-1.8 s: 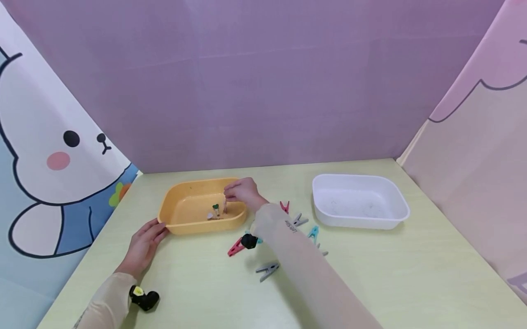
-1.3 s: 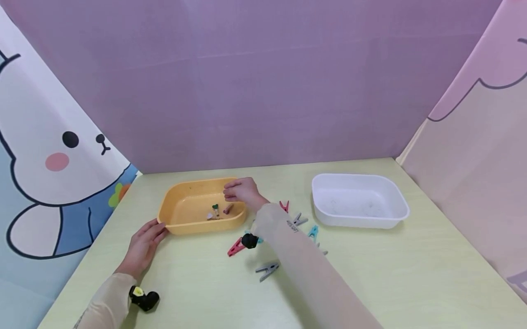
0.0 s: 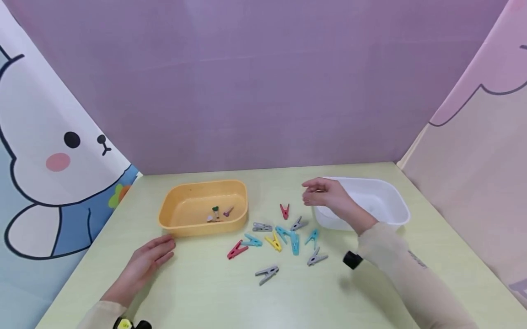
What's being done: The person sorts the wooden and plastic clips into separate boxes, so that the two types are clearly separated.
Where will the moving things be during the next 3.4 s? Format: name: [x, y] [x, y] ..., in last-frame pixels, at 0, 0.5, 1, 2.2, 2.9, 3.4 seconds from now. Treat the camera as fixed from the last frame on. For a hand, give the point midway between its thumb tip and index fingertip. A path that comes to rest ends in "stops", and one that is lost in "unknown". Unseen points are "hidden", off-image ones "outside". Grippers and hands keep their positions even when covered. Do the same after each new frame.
left hand: [169, 239] [198, 247] [215, 250] [238, 251] [239, 253] [241, 249]
right hand: [303, 192] [351, 200] [403, 206] [403, 215] stops

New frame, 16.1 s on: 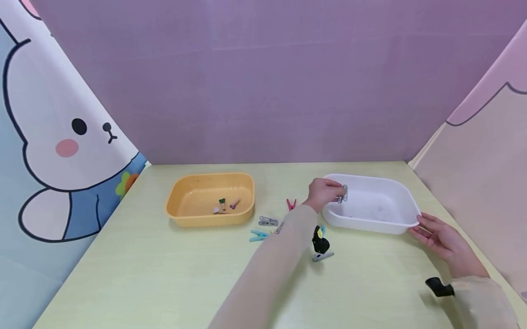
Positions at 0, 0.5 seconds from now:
gray plastic clip: [343, 194] [345, 209]

